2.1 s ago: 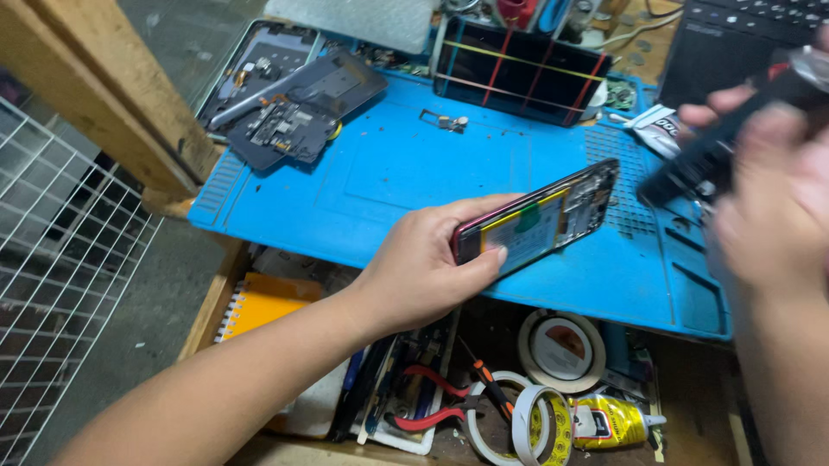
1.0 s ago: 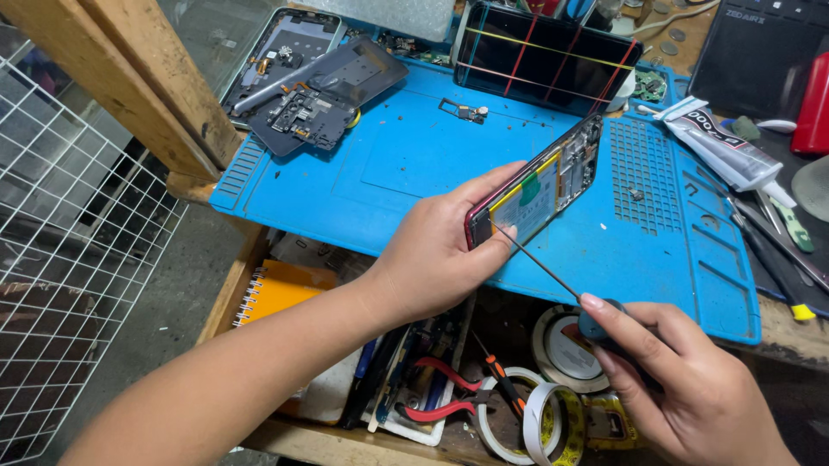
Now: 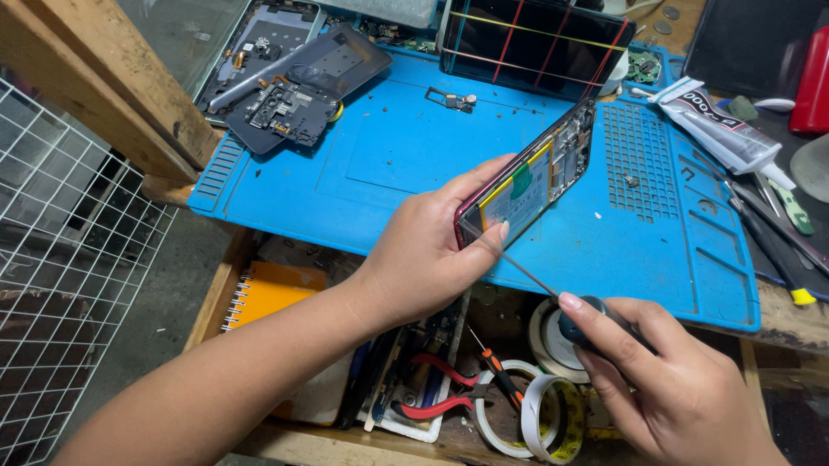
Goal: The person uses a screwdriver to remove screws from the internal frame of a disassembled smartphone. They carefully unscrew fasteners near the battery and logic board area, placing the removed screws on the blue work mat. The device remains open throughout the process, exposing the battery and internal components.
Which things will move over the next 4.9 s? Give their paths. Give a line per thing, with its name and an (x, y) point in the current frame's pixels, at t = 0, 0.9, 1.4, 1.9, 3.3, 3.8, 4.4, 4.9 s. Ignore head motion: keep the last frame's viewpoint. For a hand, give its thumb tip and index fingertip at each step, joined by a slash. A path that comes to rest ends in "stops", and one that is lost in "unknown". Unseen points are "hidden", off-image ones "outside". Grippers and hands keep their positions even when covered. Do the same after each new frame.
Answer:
opened smartphone with exposed battery: (527, 184) (529, 186) (529, 185) (528, 185) (545, 213) (554, 228) (560, 239) (564, 242)
black-handled electric screwdriver: (578, 315) (587, 310) (591, 304) (580, 316) (596, 309) stops
left hand: (507, 230)/(519, 155) (505, 235)/(516, 153) (506, 234)/(510, 154) (512, 228)/(518, 146) (507, 242)/(515, 205) (507, 251)/(520, 219) stops
right hand: (588, 362)/(568, 302) (590, 354)/(576, 295) (594, 345)/(583, 287) (586, 363)/(571, 298) (600, 353)/(592, 294) (603, 357)/(590, 299) stops

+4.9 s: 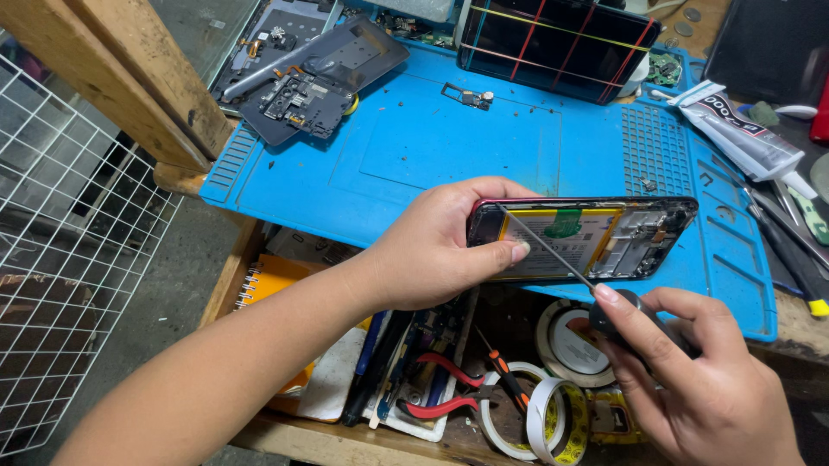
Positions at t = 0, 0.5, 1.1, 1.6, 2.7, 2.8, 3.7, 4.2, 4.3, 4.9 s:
opened smartphone with exposed battery: (580, 239) (576, 236) (577, 235) (568, 214) (559, 204) (560, 205) (559, 199) (556, 197) stops
black-handled electric screwdriver: (611, 309) (612, 306) (608, 306) (624, 301) (638, 292) (640, 292) (645, 290) (638, 291) (637, 291) (611, 307)
left hand: (523, 253)/(541, 215) (524, 247)/(542, 206) (525, 250)/(542, 208) (522, 238)/(532, 197) (522, 238)/(529, 193) (523, 237)/(529, 193) (521, 235)/(515, 194) (522, 234)/(513, 192) (521, 233)/(516, 189) (528, 238)/(518, 186)
right hand: (620, 360)/(604, 298) (618, 356)/(609, 294) (617, 356)/(605, 295) (626, 349)/(619, 286) (633, 340)/(632, 277) (635, 338)/(634, 276) (638, 335)/(640, 272) (631, 335)/(632, 273) (630, 334)/(633, 272) (610, 349)/(608, 288)

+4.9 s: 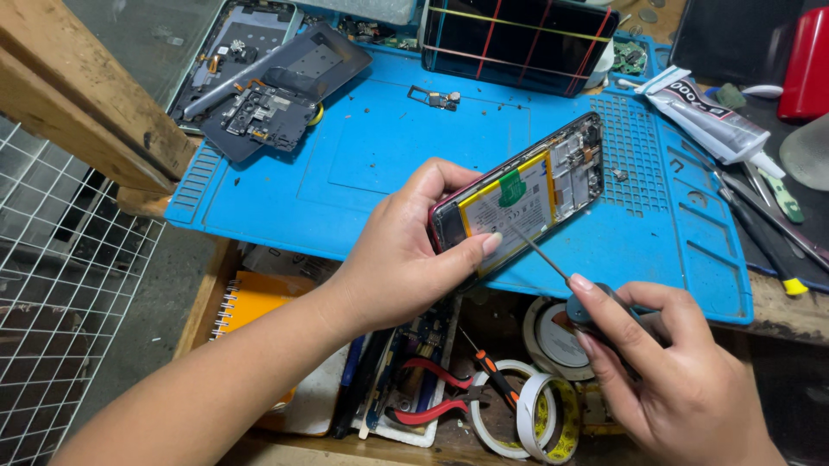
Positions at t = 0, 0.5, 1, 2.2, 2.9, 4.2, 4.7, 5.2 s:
opened smartphone with exposed battery: (518, 197) (524, 200) (533, 203) (540, 202) stops
black-handled electric screwdriver: (587, 303) (608, 305) (601, 308) (602, 308) (605, 306) (612, 301) stops
left hand: (496, 241)/(484, 189) (488, 244)/(489, 203) (496, 248)/(511, 184) stops
right hand: (588, 345)/(581, 285) (614, 347)/(608, 288) (609, 353)/(595, 294) (609, 356)/(592, 294) (606, 350)/(594, 291) (610, 345)/(602, 285) (610, 344)/(604, 284) (612, 341)/(609, 281)

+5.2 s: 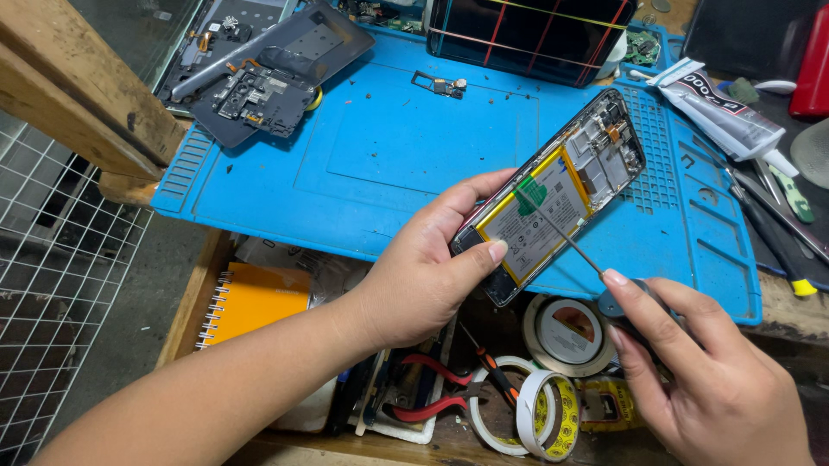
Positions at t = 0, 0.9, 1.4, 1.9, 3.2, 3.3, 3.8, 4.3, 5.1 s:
opened smartphone with exposed battery: (548, 195) (549, 196) (549, 199) (553, 198) (530, 205) stops
black-handled electric screwdriver: (618, 296) (624, 294) (626, 297) (633, 300) (624, 313) (621, 312) (622, 314) (619, 315) (627, 306)
left hand: (503, 247)/(521, 178) (503, 249)/(523, 179) (501, 250)/(522, 180) (504, 253)/(524, 178) (497, 225)/(518, 164) (499, 227)/(517, 163) (502, 235)/(521, 168) (500, 234)/(517, 169) (497, 241)/(514, 173)
right hand: (615, 340)/(614, 279) (620, 337)/(623, 273) (623, 336)/(625, 274) (632, 337)/(631, 279) (627, 347)/(635, 285) (624, 348)/(632, 286) (620, 349)/(628, 286) (618, 350)/(628, 289) (624, 342)/(635, 278)

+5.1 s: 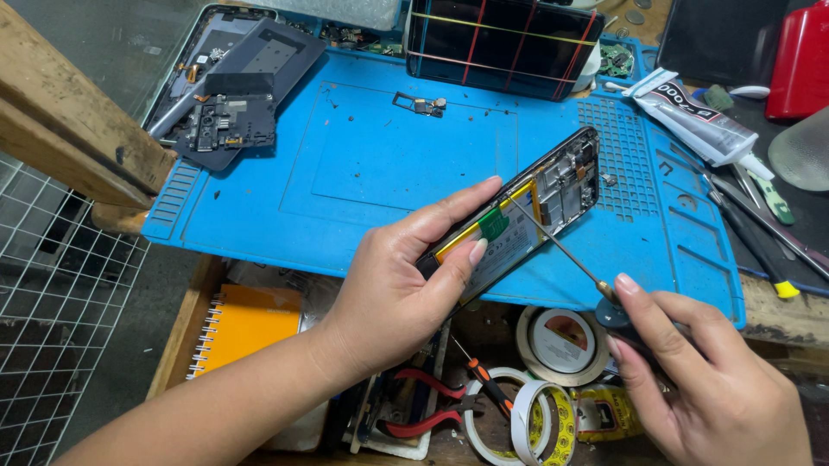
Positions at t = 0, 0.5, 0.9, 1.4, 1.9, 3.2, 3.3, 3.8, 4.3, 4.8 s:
opened smartphone with exposed battery: (510, 217) (511, 217) (510, 218) (512, 217) (513, 216) (514, 215) (515, 215) (503, 230) stops
black-handled electric screwdriver: (615, 311) (610, 315) (607, 315) (609, 315) (617, 309) (621, 309) (624, 310) (630, 308) (606, 324) (594, 329)
left hand: (479, 252)/(494, 185) (478, 252)/(493, 186) (480, 252)/(494, 186) (479, 252)/(496, 189) (482, 250)/(499, 183) (482, 248)/(499, 183) (483, 249)/(500, 186) (480, 239)/(494, 182) (469, 233)/(477, 201) (469, 235)/(480, 214)
right hand: (615, 346)/(621, 283) (608, 348)/(614, 285) (606, 351)/(611, 288) (607, 352)/(614, 287) (618, 346)/(624, 281) (622, 346)/(628, 281) (623, 345)/(631, 279) (629, 346)/(646, 275) (611, 366)/(615, 287) (603, 369)/(601, 292)

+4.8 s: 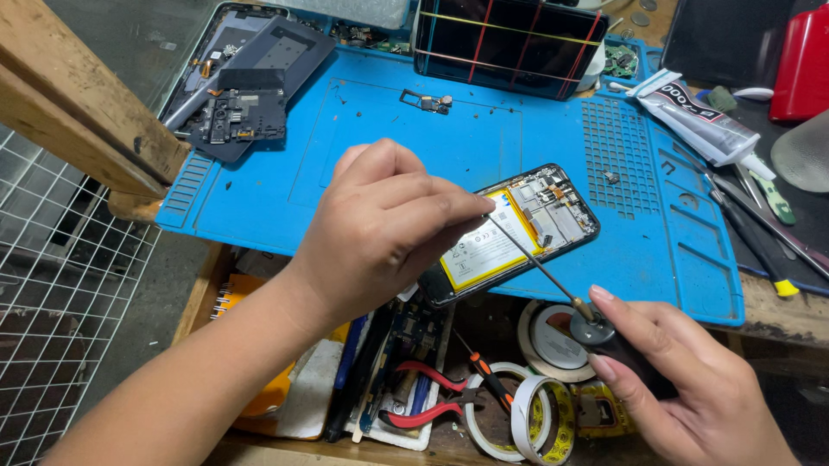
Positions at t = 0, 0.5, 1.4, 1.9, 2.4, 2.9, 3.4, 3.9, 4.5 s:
opened smartphone with exposed battery: (506, 234) (506, 234) (506, 234) (506, 234) (506, 234) (533, 226) (542, 220) stops
black-handled electric screwdriver: (593, 328) (588, 330) (591, 328) (651, 315) (665, 300) (636, 305) (625, 310) (618, 313) (632, 310)
left hand: (471, 232)/(482, 211) (461, 246)/(456, 226) (455, 239)/(451, 224) (404, 161)/(368, 177) (479, 294)/(402, 190) (475, 302)/(452, 190) (494, 260)/(479, 193) (498, 252)/(478, 205) (498, 252)/(473, 207)
right hand: (602, 367)/(600, 291) (600, 374)/(592, 301) (602, 372)/(601, 300) (645, 351)/(672, 279) (654, 338)/(689, 267) (637, 348)/(648, 276) (629, 351)/(632, 282) (622, 351)/(623, 287) (632, 344)/(638, 281)

